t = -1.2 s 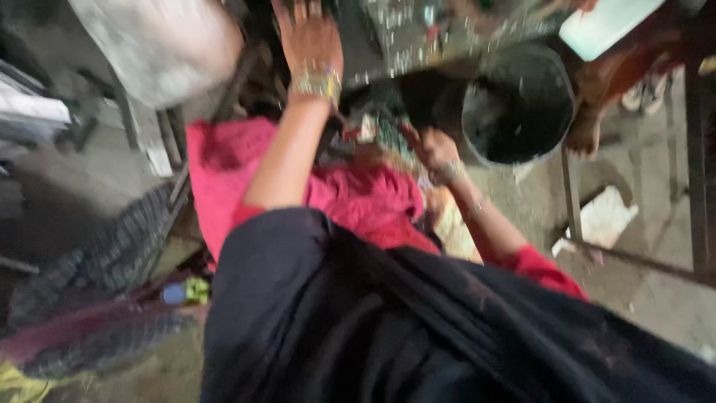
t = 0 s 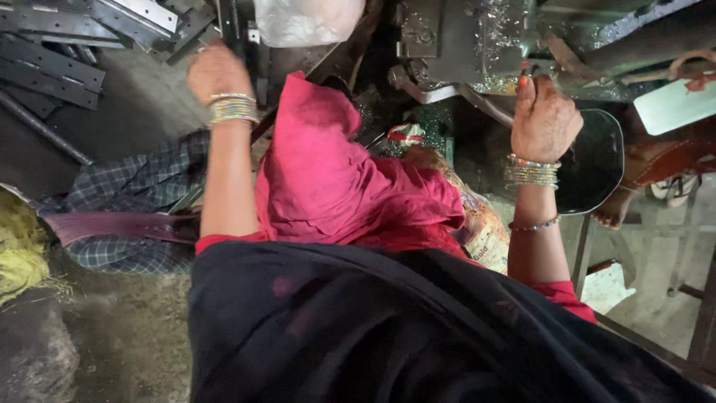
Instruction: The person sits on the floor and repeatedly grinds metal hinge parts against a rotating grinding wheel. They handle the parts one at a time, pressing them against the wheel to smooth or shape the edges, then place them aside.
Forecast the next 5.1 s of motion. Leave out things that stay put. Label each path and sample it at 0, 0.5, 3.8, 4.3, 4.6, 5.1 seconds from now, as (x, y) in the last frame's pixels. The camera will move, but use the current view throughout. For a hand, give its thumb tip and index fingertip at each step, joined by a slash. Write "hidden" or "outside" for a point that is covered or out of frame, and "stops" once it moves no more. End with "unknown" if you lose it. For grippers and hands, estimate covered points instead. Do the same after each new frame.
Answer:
bent metal lever handle: (468, 95) (467, 99) (443, 112) (447, 108) (436, 124) (488, 112)
steel hinge with holes: (230, 27) (376, 63) hidden hidden hidden (453, 59)
left hand: (229, 49)/(220, 48) (342, 74)/(355, 39) unknown
right hand: (526, 77)/(535, 86) (501, 86)/(520, 86) (474, 137)/(477, 160) (477, 135)/(482, 157) (455, 158)/(458, 164) (529, 85)/(520, 90)

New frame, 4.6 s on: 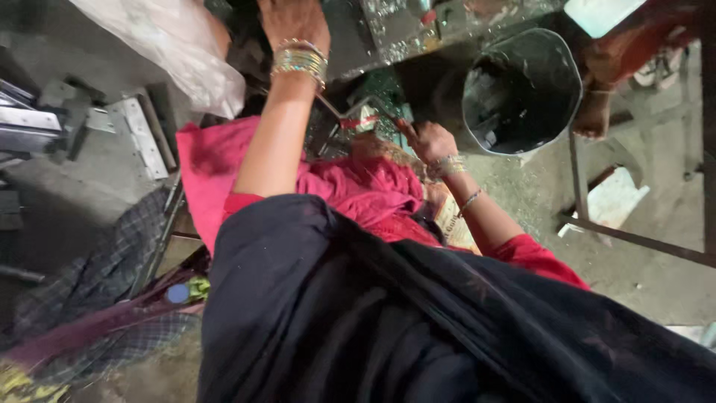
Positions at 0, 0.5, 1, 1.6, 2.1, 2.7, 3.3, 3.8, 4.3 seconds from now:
bent metal lever handle: (369, 101) (390, 84) (393, 83) (372, 97) (374, 99) (374, 99) (371, 77) (372, 93) (380, 70)
steel hinge with holes: hidden (350, 35) (353, 0) (346, 23) (340, 25) (339, 23) (333, 8) outside (294, 60)
left hand: outside (345, 78)/(337, 56) (362, 32)/(358, 16) (345, 57)/(336, 33) (343, 62)/(333, 46) (341, 48)/(331, 40) (327, 15)/(319, 12) (329, 22)/(323, 17) (280, 79)/(269, 54)
right hand: (399, 128)/(407, 132) (415, 44)/(416, 49) (417, 44)/(413, 58) (398, 108)/(415, 100) (409, 113)/(413, 104) (403, 118)/(418, 123) (403, 104)/(423, 115) (405, 105)/(415, 114) (419, 39)/(431, 32)

